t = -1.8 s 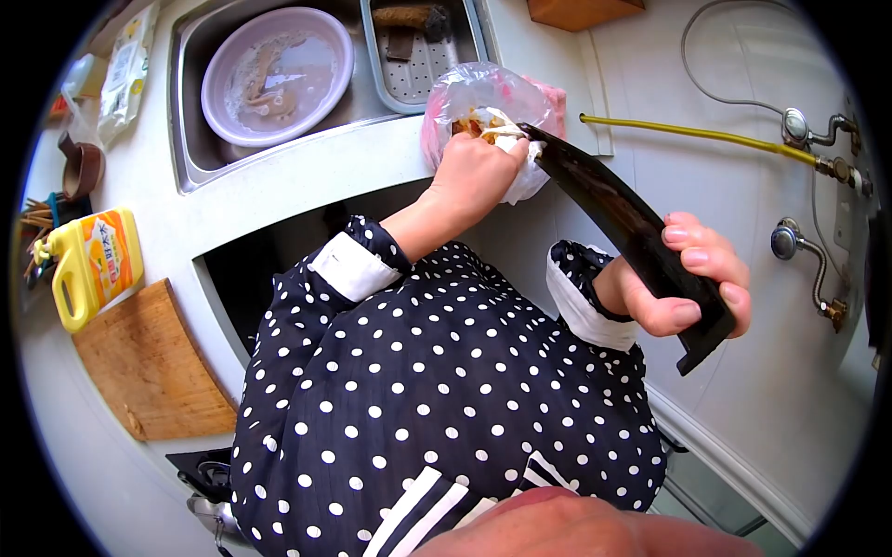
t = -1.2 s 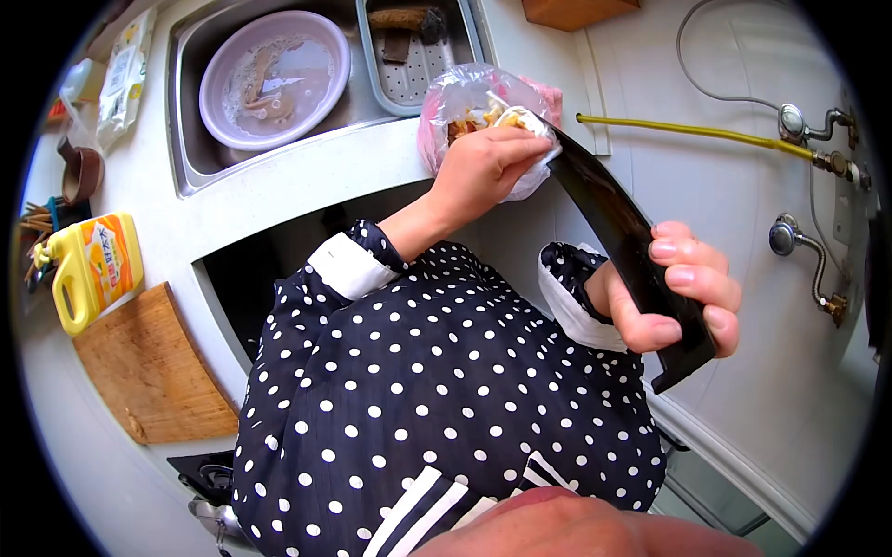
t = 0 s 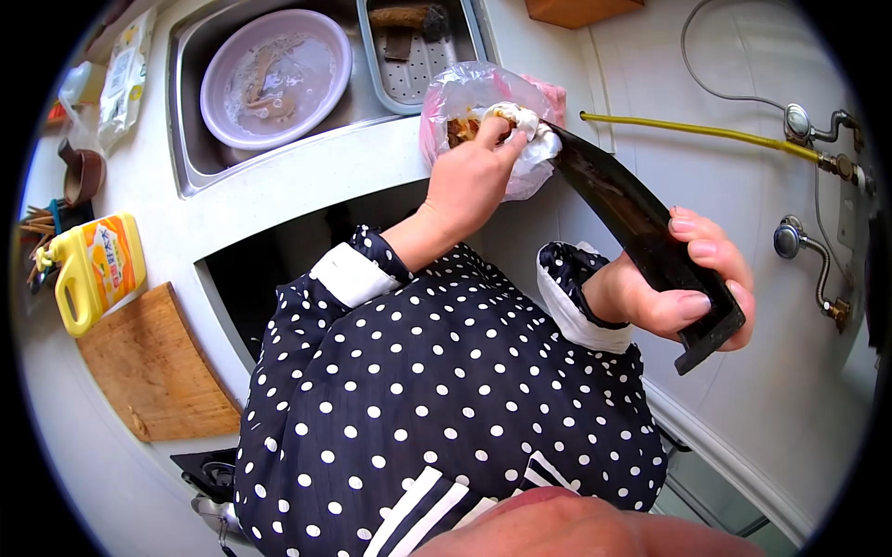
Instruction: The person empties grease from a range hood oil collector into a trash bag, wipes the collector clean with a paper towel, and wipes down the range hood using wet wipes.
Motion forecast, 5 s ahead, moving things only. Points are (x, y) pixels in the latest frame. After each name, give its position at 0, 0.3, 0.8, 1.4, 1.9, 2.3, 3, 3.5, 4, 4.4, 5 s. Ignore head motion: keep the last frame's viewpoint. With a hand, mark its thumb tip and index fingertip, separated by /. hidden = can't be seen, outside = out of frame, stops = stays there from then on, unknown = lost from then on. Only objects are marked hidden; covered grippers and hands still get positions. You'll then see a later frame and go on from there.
long black oil collector tray: (641, 228) (633, 245) (606, 257) (634, 243) (644, 247) (659, 251) (671, 199) (631, 167) (298, 149) (260, 156) (235, 61)
grease-stained paper towel: (527, 134) (534, 145) (524, 144) (498, 122) (491, 125) (481, 141) stops
left hand: (509, 159)/(527, 136) (522, 148)/(530, 140) (520, 145)/(505, 141) (498, 123)/(486, 126) (479, 108)/(463, 114) (494, 116)/(468, 118) (513, 184)/(504, 170) (599, 247)/(605, 175) (333, 193)/(319, 115) (282, 198)/(300, 148) (233, 85)/(253, 72)
right hand: (707, 299)/(748, 284) (697, 350)/(749, 326) (655, 363)/(716, 343) (710, 339)/(748, 315) (713, 323)/(747, 305) (726, 353)/(753, 329) (768, 302)/(764, 269) (746, 306)/(737, 233) (423, 224)/(458, 166) (330, 221)/(344, 178) (345, 25)/outside

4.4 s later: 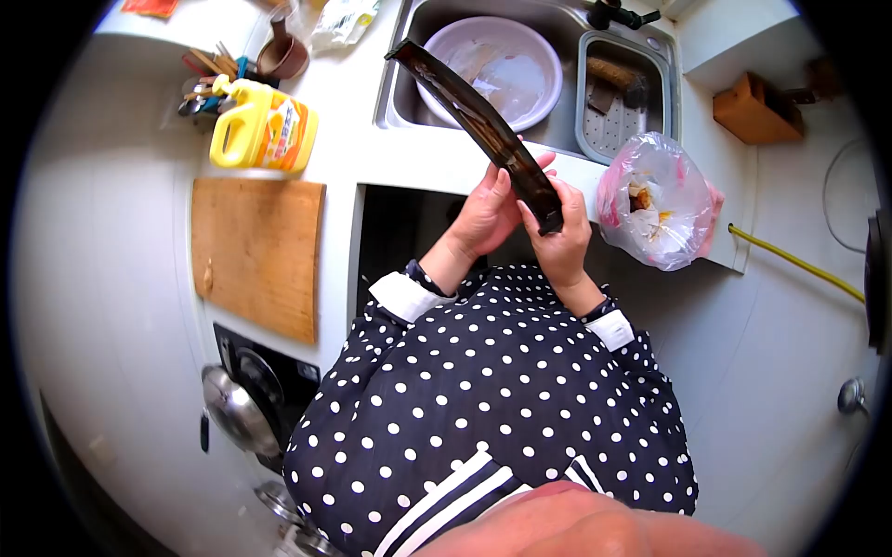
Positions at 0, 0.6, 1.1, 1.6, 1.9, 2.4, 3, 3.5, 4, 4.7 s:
long black oil collector tray: (484, 125) (482, 48) (480, 32) (424, 88) (415, 86) (461, 61) (684, 129) (657, 144) (638, 120) (638, 120)
white wet wipes pack: (344, 19) (344, 19) (344, 19) (344, 19) (344, 19) (344, 19) (344, 19) (344, 19) (344, 19) (354, 1)
left hand: (497, 164)/(522, 137) (471, 60)/(491, 59) (480, 45)/(496, 42) (406, 118)/(415, 106) (415, 106)/(419, 95) (508, 84)/(501, 60) (505, 103)/(501, 97) (425, 57)/(414, 55) (353, 17)/(338, 15) (366, 2)/(360, 6)
right hand: (522, 204)/(552, 176) (587, 62)/(600, 46) (648, 17)/(649, 14) (574, 43)/(573, 41) (451, 125)/(459, 105) (547, 97)/(547, 71) (723, 180)/(730, 164) (713, 171)/(709, 144) (667, 108)/(671, 93) (400, 46)/(390, 36)

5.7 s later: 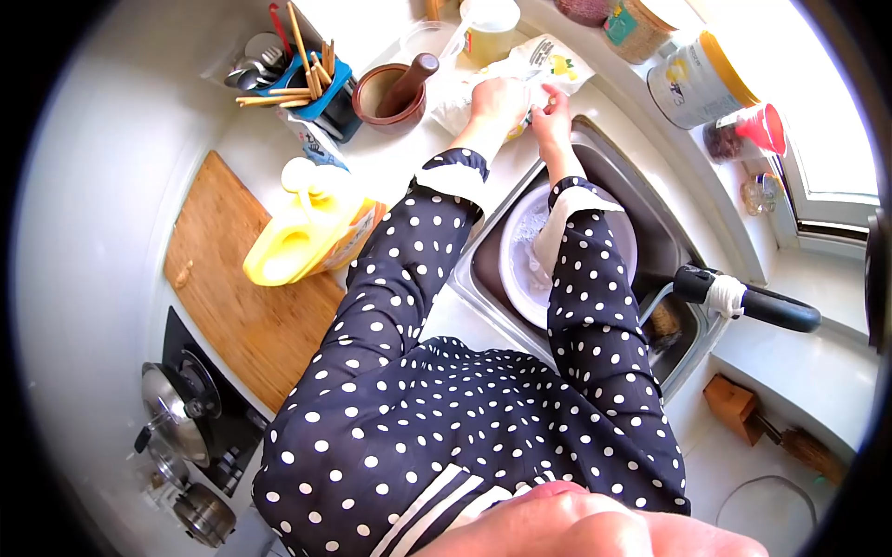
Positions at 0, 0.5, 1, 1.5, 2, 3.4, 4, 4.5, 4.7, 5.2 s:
white wet wipe: hidden hidden hidden hidden (509, 75) (487, 200) (377, 443) (287, 496) (273, 496) (261, 513)
left hand: (523, 93)/(514, 98) (524, 82)/(514, 85) (515, 94)/(515, 94) (519, 86)/(518, 89) (520, 94)/(516, 92) (444, 122)/(460, 129) (352, 451)/(343, 437) (250, 489)/(248, 482) (241, 501)/(240, 490) (256, 520)/(257, 513)
right hand: (530, 109)/(543, 91) (535, 116)/(547, 101) (541, 132)/(555, 117) (516, 227)/(530, 203) (515, 149)/(535, 114) (587, 162)/(547, 130) (398, 445)/(413, 433) (276, 485)/(269, 474) (258, 473)/(256, 468) (233, 499)/(238, 494)

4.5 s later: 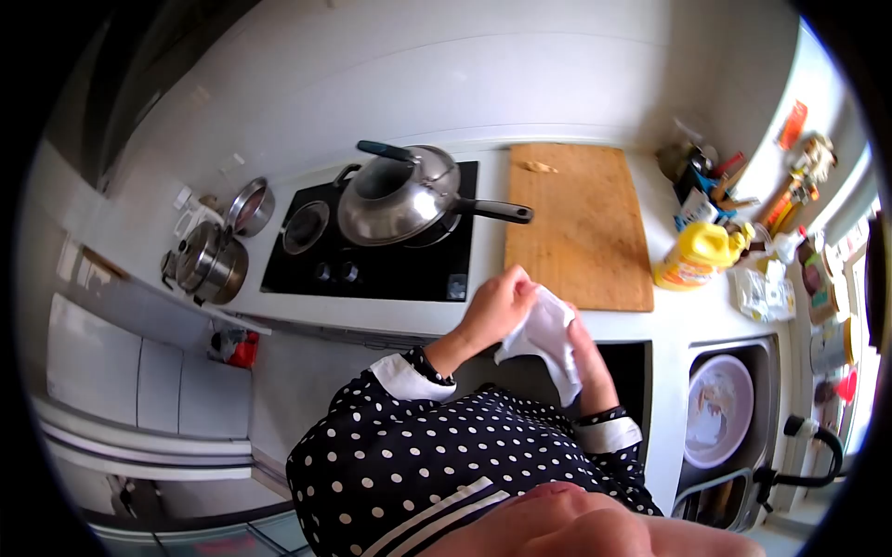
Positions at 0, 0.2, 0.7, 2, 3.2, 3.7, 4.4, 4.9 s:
white wet wipe: (544, 337) (464, 331) (395, 327) (270, 284) (189, 62) (190, 57) (241, 4) (235, 8)
left hand: (538, 292)/(529, 288) (462, 291)/(464, 287) (369, 324)/(376, 323) (242, 275)/(244, 270) (221, 265)/(225, 262) (223, 261)/(227, 260) (233, 265)/(238, 265) (231, 271)/(235, 271)
right hand: (565, 317)/(551, 309) (481, 303)/(464, 301) (414, 282)/(399, 289) (275, 269)/(265, 277) (195, 41)/(185, 45) (189, 41)/(185, 38) (239, 10)/(251, 2) (233, 16)/(239, 9)

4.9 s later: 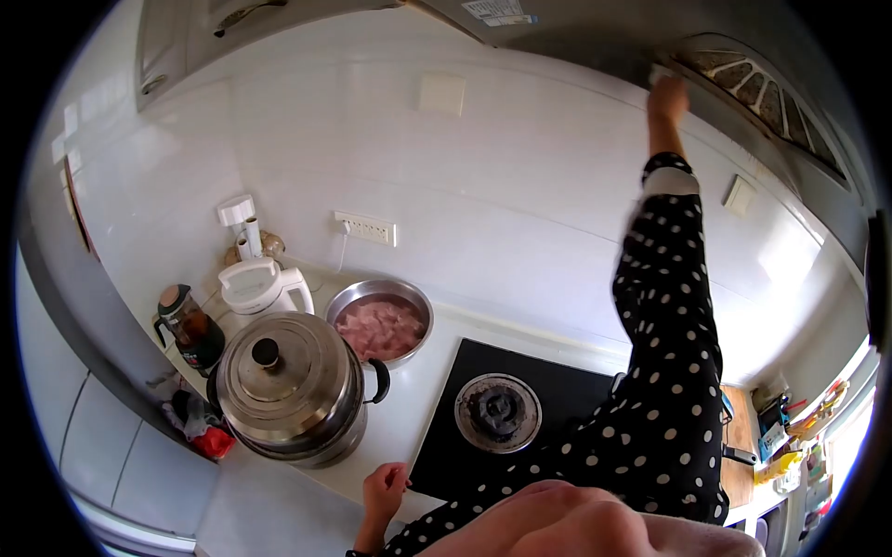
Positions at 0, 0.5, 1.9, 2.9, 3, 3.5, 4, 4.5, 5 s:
white wet wipe: (659, 74) (596, 54) outside (584, 41) (541, 34) (492, 28) (600, 54) (624, 61) (689, 22)
left hand: (402, 469)/(405, 467) (414, 470)/(416, 467) (424, 489)/(427, 483) (410, 485)/(413, 481) (408, 483)/(411, 478) (421, 472)/(423, 468) (390, 467)/(392, 465) (410, 466)/(412, 464) (422, 473)/(424, 470)
right hand: (651, 78)/(655, 77) (592, 52)/(591, 48) outside (593, 21)/(590, 12) (572, 18)/(571, 9) (534, 10)/(521, 4) (600, 38)/(603, 32) (645, 49)/(645, 40) (736, 44)/(722, 24)

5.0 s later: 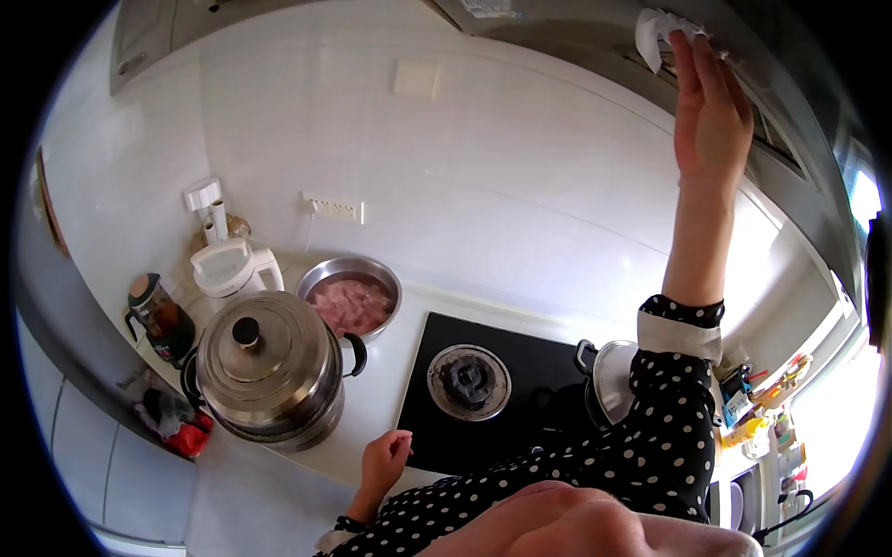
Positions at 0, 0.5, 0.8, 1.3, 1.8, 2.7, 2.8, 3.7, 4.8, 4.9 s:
white wet wipe: (661, 33) (705, 79) (722, 87) (731, 141) (734, 185) (789, 168) (805, 185) (780, 157) (796, 183) (779, 181)
left hand: (408, 440)/(410, 438) (424, 447)/(426, 444) (449, 450)/(450, 446) (460, 456)/(461, 452) (481, 458)/(481, 454) (518, 456)/(516, 452) (520, 455)/(518, 451) (464, 461)/(463, 455) (466, 459)/(465, 454) (473, 458)/(472, 452)
right hand: (700, 55)/(691, 37) (722, 79)/(720, 71) (743, 94)/(742, 88) (686, 80)/(688, 73) (746, 186)/(742, 180) (802, 184)/(800, 186) (809, 191)/(807, 197) (801, 179)/(805, 178) (829, 221)/(827, 193) (826, 215)/(827, 194)

